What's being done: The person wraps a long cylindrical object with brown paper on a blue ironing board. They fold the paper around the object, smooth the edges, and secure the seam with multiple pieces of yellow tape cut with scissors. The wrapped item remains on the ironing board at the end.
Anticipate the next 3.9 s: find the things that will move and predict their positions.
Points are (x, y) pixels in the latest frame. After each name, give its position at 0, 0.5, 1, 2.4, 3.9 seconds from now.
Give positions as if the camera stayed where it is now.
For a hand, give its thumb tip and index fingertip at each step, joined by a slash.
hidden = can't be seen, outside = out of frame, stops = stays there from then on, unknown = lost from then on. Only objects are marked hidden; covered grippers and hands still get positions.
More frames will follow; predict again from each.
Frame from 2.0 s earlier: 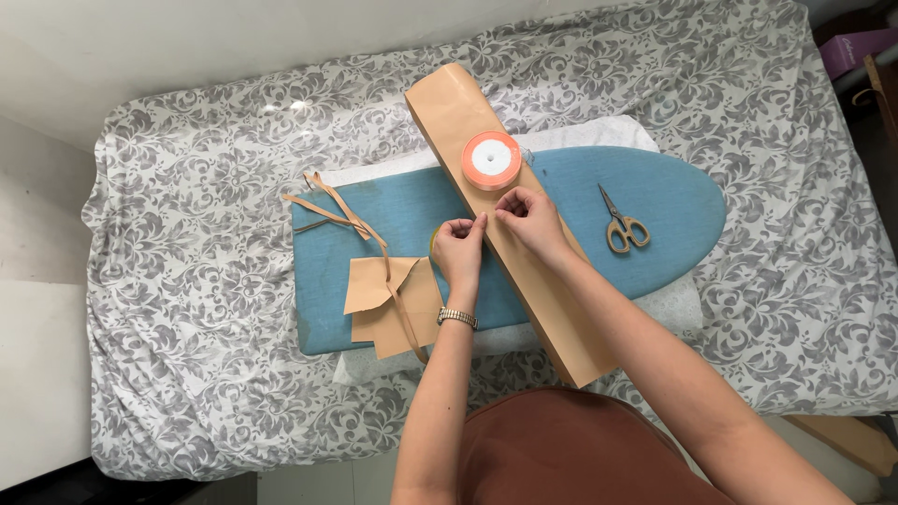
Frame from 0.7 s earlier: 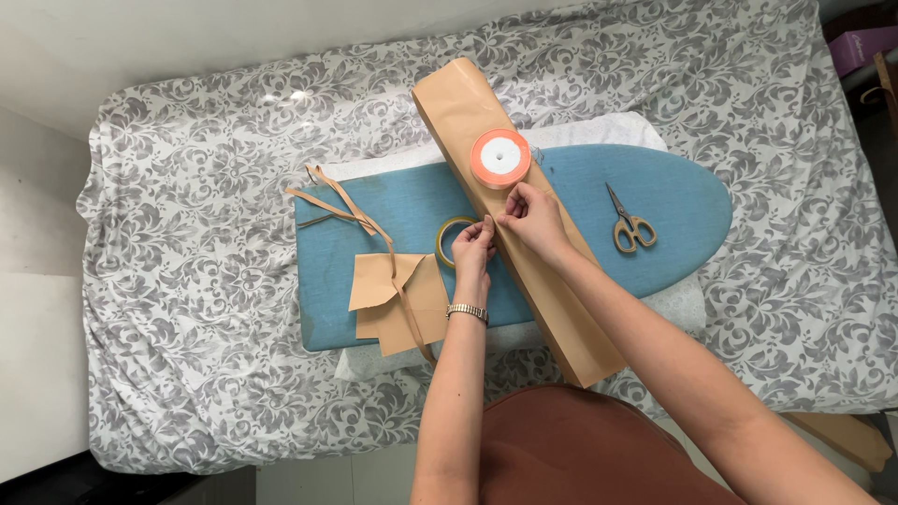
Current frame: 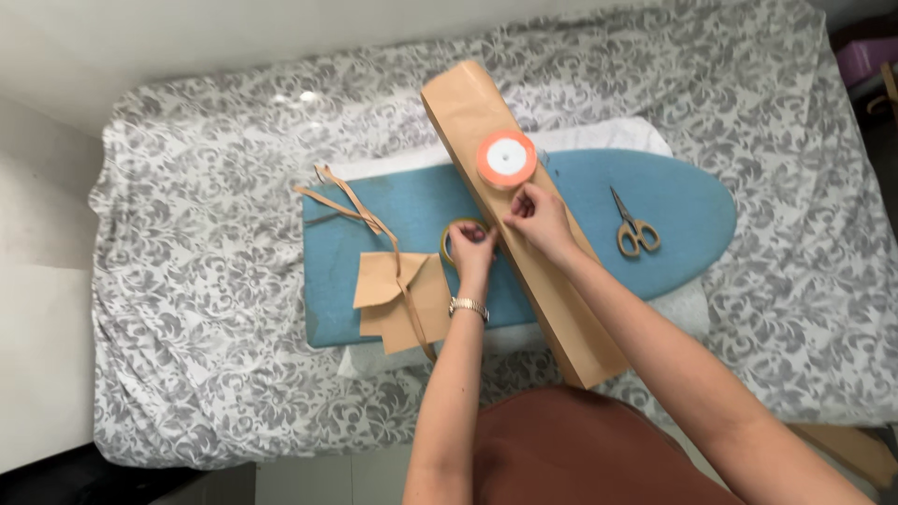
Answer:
orange ribbon spool: (507, 159) (507, 159) (507, 159) (507, 159) (590, 190)
left hand: (496, 233)/(475, 231) (498, 233)/(493, 223) (498, 244)/(494, 228) (514, 227)/(491, 208) (493, 228)/(501, 246)
right hand: (505, 217)/(517, 210) (503, 215)/(513, 208) (529, 211)/(542, 180) (540, 207)/(555, 185) (549, 204)/(557, 190)

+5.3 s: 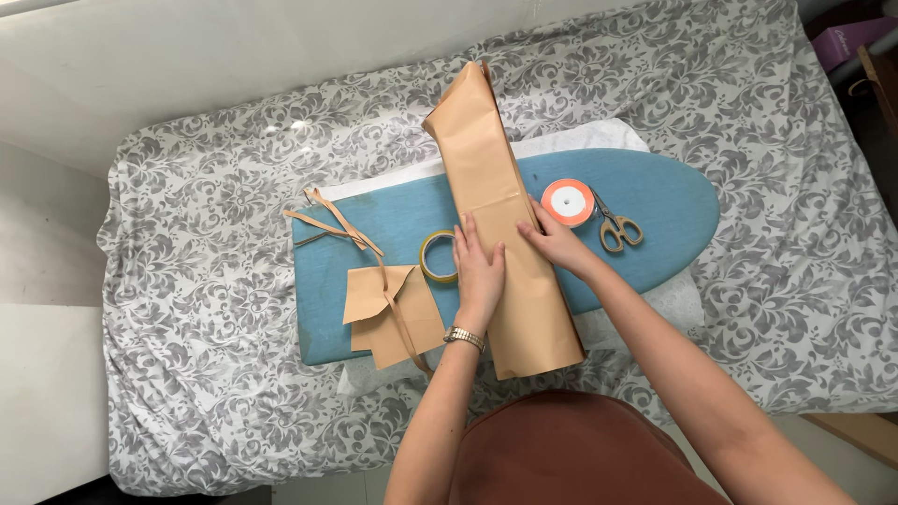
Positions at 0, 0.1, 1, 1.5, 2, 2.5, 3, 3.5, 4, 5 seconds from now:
yellow tape roll: (442, 257) (442, 257) (449, 256) (448, 234) (507, 235) (527, 233) (531, 236) (541, 228) (559, 213) (560, 217)
left hand: (503, 247)/(470, 213) (501, 246)/(482, 212) (462, 289)/(452, 258) (440, 267)/(433, 253) (478, 251)/(502, 220) (511, 245)/(524, 215) (507, 225)/(516, 241) (503, 226)/(526, 219) (516, 203)/(526, 210) (517, 208)/(530, 216)
right hand: (519, 225)/(528, 197) (522, 234)/(533, 200) (546, 216)/(538, 209) (512, 232)/(504, 204) (519, 208)/(509, 204) (531, 211)/(521, 210) (546, 207)/(544, 185) (563, 199)/(551, 179) (566, 192)/(559, 171) (557, 207)/(556, 182)

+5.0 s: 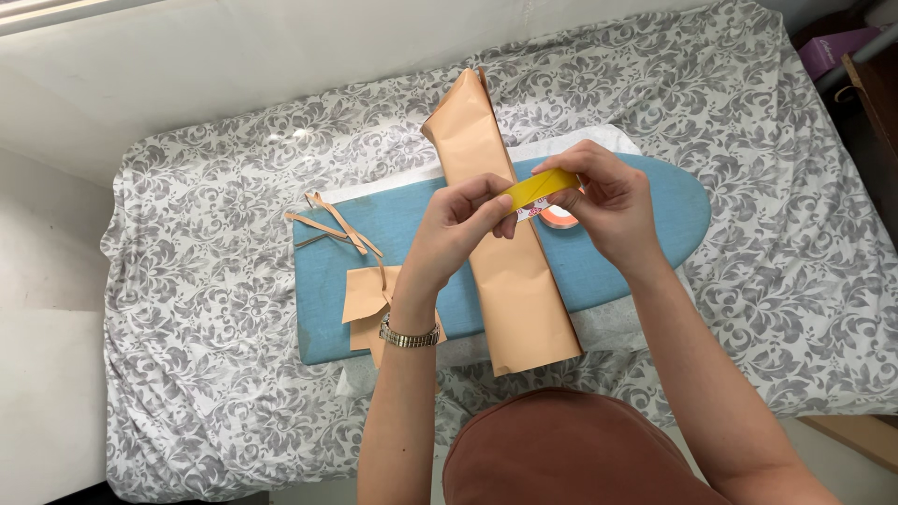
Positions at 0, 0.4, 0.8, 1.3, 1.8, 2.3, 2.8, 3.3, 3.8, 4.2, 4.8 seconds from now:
yellow tape roll: (540, 192) (540, 198) (535, 207) (532, 211) (538, 213) (544, 208) (542, 213) (543, 214) (530, 220) (512, 218) (487, 232)
left hand: (507, 197)/(520, 206) (512, 208)/(530, 208) (514, 212)/(538, 208) (508, 212)/(534, 207) (509, 219)/(543, 205) (517, 197)/(517, 188) (507, 186)/(508, 183) (521, 183)/(518, 181) (494, 156)/(499, 158) (498, 166)/(504, 154) (461, 178)/(481, 161)
right hand: (546, 197)/(544, 173) (543, 199)/(536, 181) (547, 196)/(538, 182) (541, 203)/(532, 186) (546, 186)/(531, 172) (551, 178)/(535, 165) (545, 182)/(531, 173) (546, 182)/(532, 175) (535, 205)/(521, 214) (532, 217)/(524, 231) (616, 237)/(629, 227)

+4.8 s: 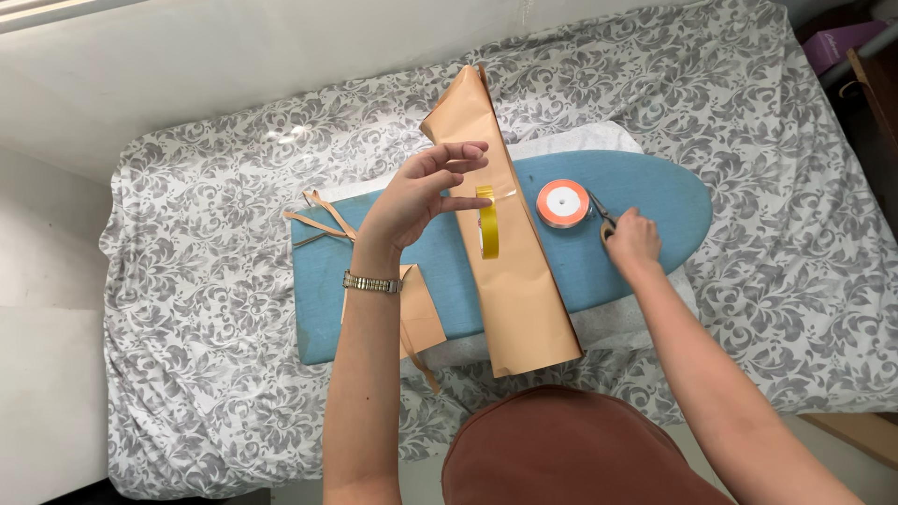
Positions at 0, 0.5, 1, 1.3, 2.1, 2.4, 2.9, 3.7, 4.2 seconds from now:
yellow tape roll: (487, 229) (491, 229) (477, 228) (479, 231) (485, 232) (482, 232) (454, 216) (534, 179) (583, 197)
tan-handled scissors: (606, 219) (595, 190) (534, 216) (530, 208) (531, 205) (534, 203) (603, 184) (614, 224) (614, 224)
left hand: (460, 174)/(481, 157) (465, 177)/(486, 159) (461, 173)/(484, 157) (465, 176)/(489, 158) (470, 181)/(491, 164) (464, 184)/(487, 164) (433, 186)/(437, 148) (513, 167)/(506, 127) (474, 172)/(488, 159)
right hand: (616, 233)/(629, 223) (596, 193)/(597, 177) (539, 247)/(529, 216) (537, 239)/(523, 209) (536, 240)/(526, 207) (543, 239)/(529, 207) (600, 197)/(613, 198) (542, 202)/(538, 193) (576, 216)/(577, 209)

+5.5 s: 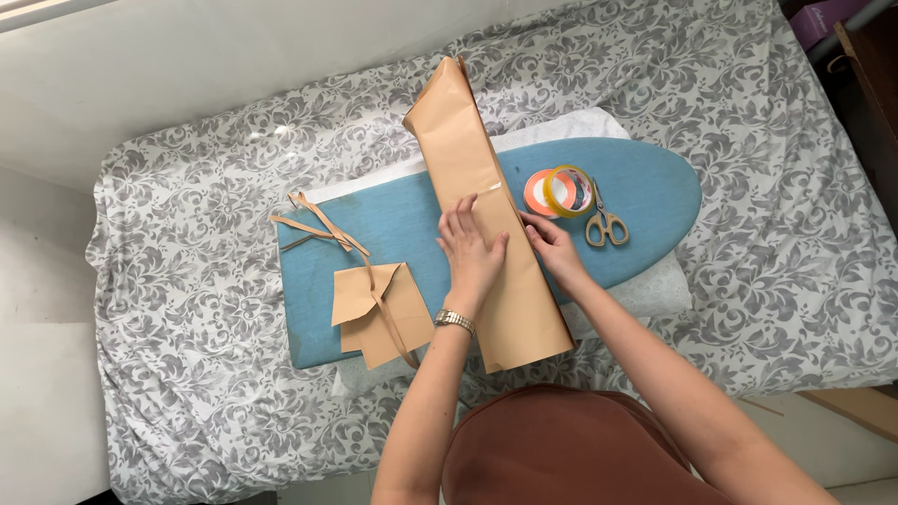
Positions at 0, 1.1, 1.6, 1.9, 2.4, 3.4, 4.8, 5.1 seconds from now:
left hand: (505, 238)/(471, 197) (508, 222)/(513, 202) (513, 210)/(500, 175) (514, 212)/(495, 187) (522, 191)/(511, 192) (498, 214)/(478, 192) (503, 193)/(485, 166) (498, 195)/(480, 173)
right hand: (527, 228)/(519, 214) (521, 206)/(523, 203) (519, 218)/(523, 200) (533, 188)/(535, 190) (529, 194)/(533, 194) (517, 234)/(518, 229) (518, 194)/(517, 199) (517, 196)/(517, 202)

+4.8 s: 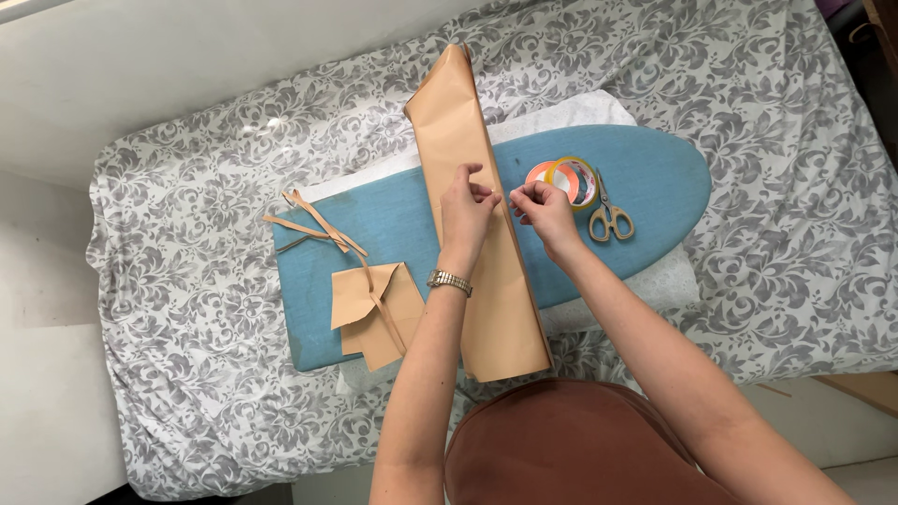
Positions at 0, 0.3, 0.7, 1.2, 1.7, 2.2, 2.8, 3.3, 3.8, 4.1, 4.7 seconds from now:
left hand: (498, 194)/(479, 166) (494, 197)/(473, 173) (488, 200)/(452, 166) (488, 201)/(449, 169) (489, 201)/(451, 165) (486, 201)/(453, 164) (485, 210)/(438, 159) (464, 215)/(412, 195) (462, 243)/(458, 233) (474, 249)/(454, 232) (457, 241)/(441, 228)
right hand: (514, 193)/(514, 198) (514, 195)/(514, 201) (512, 198)/(512, 204) (508, 200)/(509, 206) (495, 216)/(505, 205) (490, 235)/(504, 204) (488, 235)/(494, 208) (491, 233)/(491, 212) (497, 229)/(501, 215) (474, 255)/(482, 223) (495, 237)/(502, 197)

